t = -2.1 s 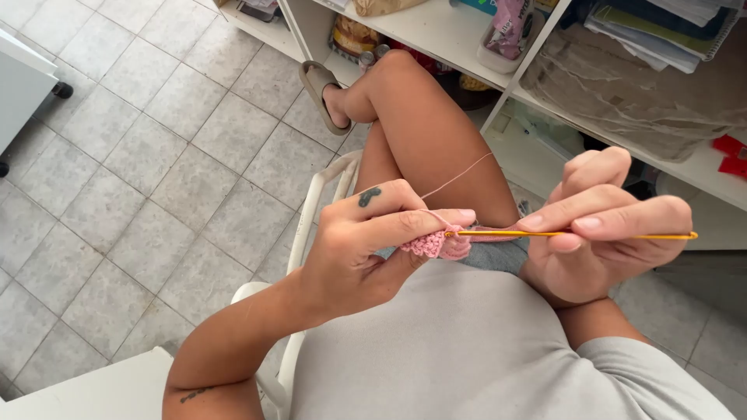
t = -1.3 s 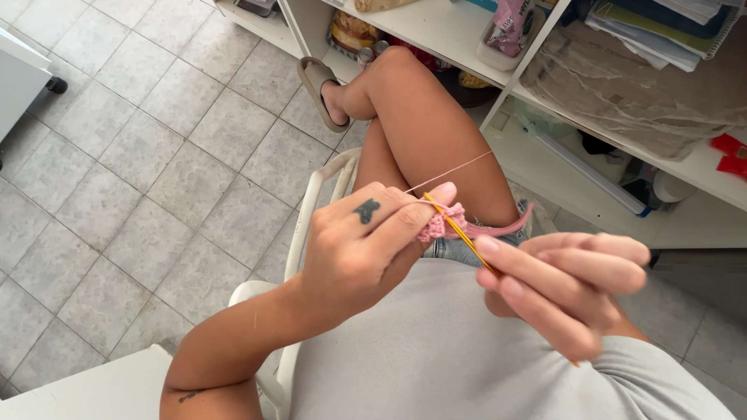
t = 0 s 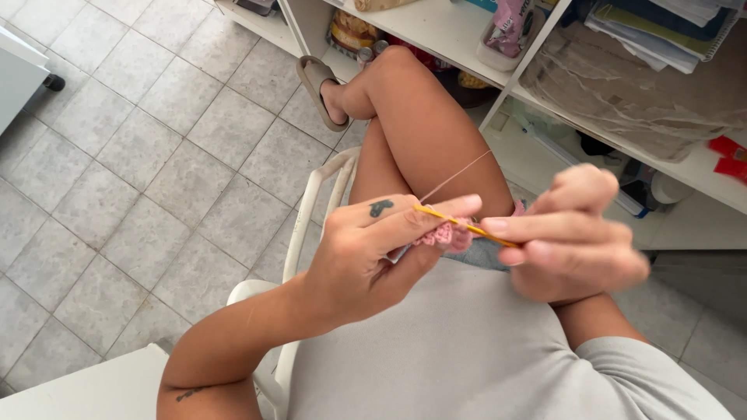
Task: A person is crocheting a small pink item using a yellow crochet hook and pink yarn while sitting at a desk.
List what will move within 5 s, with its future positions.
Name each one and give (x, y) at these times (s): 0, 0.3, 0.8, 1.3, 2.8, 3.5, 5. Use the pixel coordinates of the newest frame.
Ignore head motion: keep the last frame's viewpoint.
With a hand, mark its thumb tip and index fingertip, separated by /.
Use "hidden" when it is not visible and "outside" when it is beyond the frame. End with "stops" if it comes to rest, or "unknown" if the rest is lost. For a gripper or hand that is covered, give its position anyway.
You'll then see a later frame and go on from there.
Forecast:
yellow crochet hook: (514, 245) (557, 223) (543, 200) (571, 224) (531, 248) (555, 226) (499, 279)
pink crocheted strip: (448, 237) (450, 261) (441, 274) (447, 238) (451, 215) (449, 254) (451, 212)
left hand: (443, 233)/(458, 235) (446, 255)/(469, 259) (439, 267)/(454, 277) (444, 234)/(467, 225) (448, 206)/(450, 179) (450, 260)/(470, 244) (440, 202)/(443, 195)
right hand: (512, 255)/(519, 248) (565, 229)/(584, 211) (555, 197)/(563, 188) (577, 228)/(600, 213) (546, 265)/(567, 266) (562, 234)/(585, 218) (501, 287)/(521, 293)

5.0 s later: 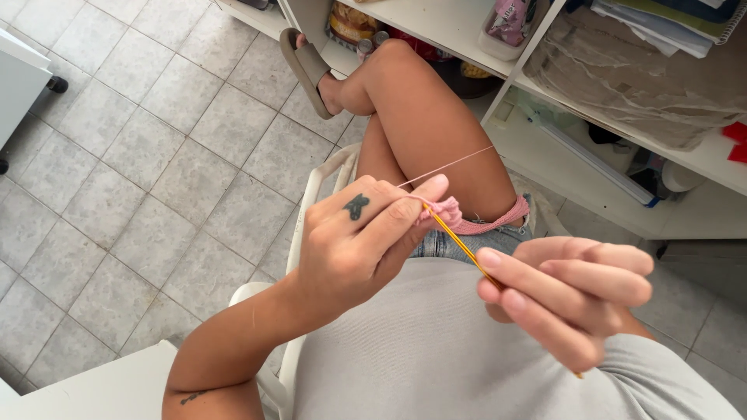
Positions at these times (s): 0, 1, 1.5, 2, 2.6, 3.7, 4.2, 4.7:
yellow crochet hook: (498, 285) (533, 219) (503, 244) (559, 211) (516, 244) (520, 178) (472, 181) (463, 202)
pink crocheted strip: (447, 216) (445, 219) (441, 241) (438, 268) (443, 219) (429, 243) (424, 205) (447, 228)
left hand: (436, 206)/(439, 198) (444, 208)/(438, 194) (448, 240)/(455, 207) (443, 269)/(460, 269) (435, 211)/(431, 197) (427, 235)/(447, 235) (413, 207)/(411, 191) (433, 189)/(444, 166)
right hand: (500, 293)/(521, 299) (532, 217)/(558, 211) (500, 255)/(518, 247) (563, 221)/(580, 200) (530, 250)/(559, 254) (534, 169)/(542, 165) (472, 191)/(480, 179) (459, 202)/(448, 196)

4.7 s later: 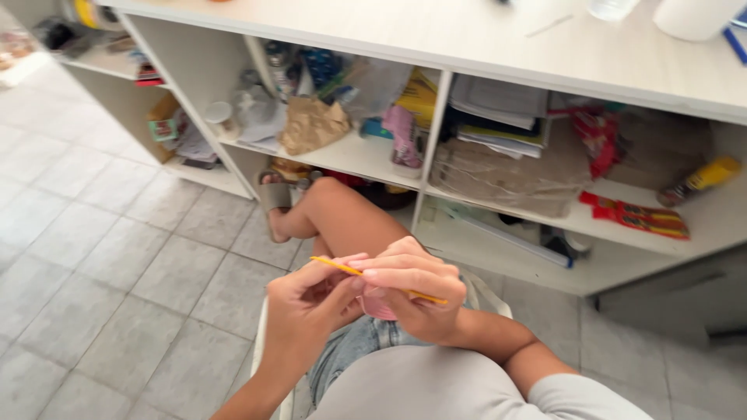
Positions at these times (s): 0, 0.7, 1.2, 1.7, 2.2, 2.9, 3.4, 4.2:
yellow crochet hook: (378, 280) (391, 261) (404, 87) (402, 104) (400, 114) (408, 207) (401, 275) (400, 298)
pink crocheted strip: (377, 306) (375, 307) (356, 201) (384, 153) (347, 211) (381, 222) (366, 272) (360, 285)
left hand: (362, 279)/(368, 262) (371, 288)/(370, 316) (363, 273)/(382, 283) (361, 269)/(370, 279) (284, 335)/(291, 324) (399, 239)/(392, 244) (384, 283)/(385, 264) (386, 283)/(391, 286)
right hand: (376, 281)/(366, 278) (372, 275)/(378, 266) (329, 86)/(371, 96) unknown

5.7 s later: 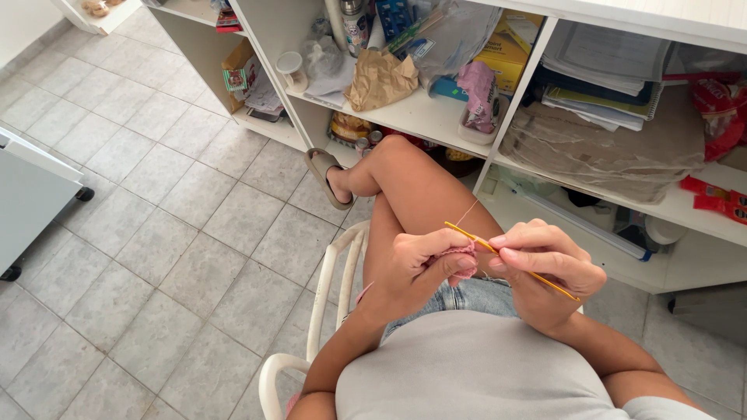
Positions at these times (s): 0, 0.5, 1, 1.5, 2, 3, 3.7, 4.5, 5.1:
yellow crochet hook: (511, 260) (504, 259) (506, 261) (515, 259) (508, 254) (511, 254) (509, 254) (514, 251) (528, 222)
right hand: (490, 258)/(502, 262) (487, 256)/(497, 261) (487, 259)/(494, 261) (493, 258)/(507, 259) (489, 256)/(501, 257) (487, 253)/(500, 254) (484, 252)/(503, 254) (490, 250)/(512, 250) (525, 221)/(551, 202)

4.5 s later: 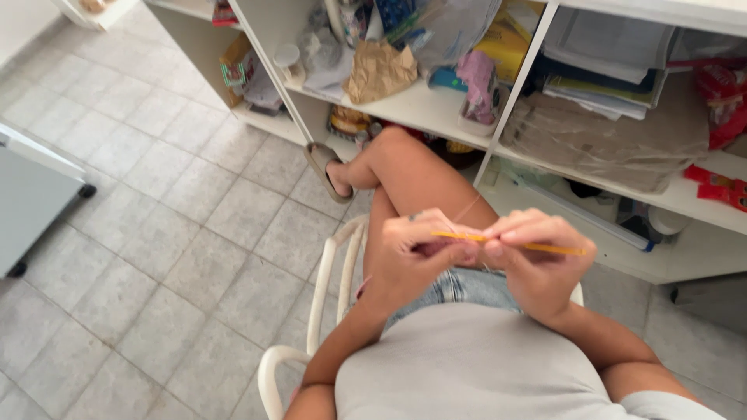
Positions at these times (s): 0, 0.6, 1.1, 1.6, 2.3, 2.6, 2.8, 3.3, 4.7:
yellow crochet hook: (508, 243) (522, 213) (590, 230) (539, 301) (508, 257) (553, 242) (573, 255) (541, 226) (555, 233)
pink crocheted strip: (449, 245) (439, 256) (448, 257) (455, 249) (446, 246) (453, 255) (453, 257) (471, 260) (452, 285)
left hand: (481, 243)/(473, 249) (482, 253)/(472, 252) (488, 256)/(477, 252) (480, 242)/(485, 227) (474, 234)/(476, 226) (481, 251)/(485, 229) (481, 250)/(485, 245) (484, 253)/(492, 239) (481, 292)/(494, 291)
right hand: (484, 241)/(507, 241) (519, 212)/(546, 193) (560, 232)/(633, 210) (518, 286)/(569, 315) (491, 255)/(518, 265) (541, 241)/(573, 240) (555, 247)/(590, 252) (540, 225)/(559, 220) (553, 234)/(565, 226)

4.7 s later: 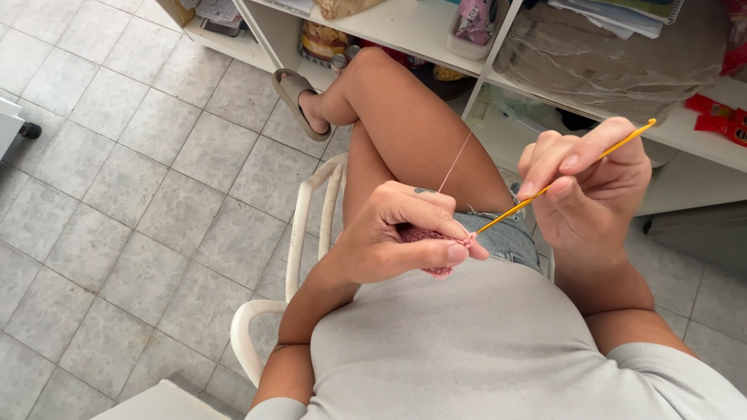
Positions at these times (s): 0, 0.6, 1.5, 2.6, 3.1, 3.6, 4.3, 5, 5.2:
yellow crochet hook: (560, 178) (551, 185) (512, 261) (585, 216) (542, 190) (510, 244) (554, 198) (559, 169) (555, 175)
pink crocheted strip: (434, 241) (432, 215) (429, 204) (447, 218) (449, 225) (465, 189) (459, 228) (445, 238) (445, 246)
left hand: (469, 250)/(483, 247) (466, 213)/(467, 200) (461, 192)/(459, 187) (474, 215)/(484, 208) (478, 221)/(485, 215) (466, 184)/(465, 172) (475, 229)/(485, 218) (468, 243)/(481, 239) (471, 259)/(486, 253)
right hand: (559, 180)/(573, 169) (542, 183)/(566, 177) (492, 256)/(516, 263) (573, 209)/(601, 214) (547, 186)/(562, 183) (495, 235)/(515, 249) (551, 199)/(568, 192) (561, 169)/(567, 163) (556, 175)/(565, 167)

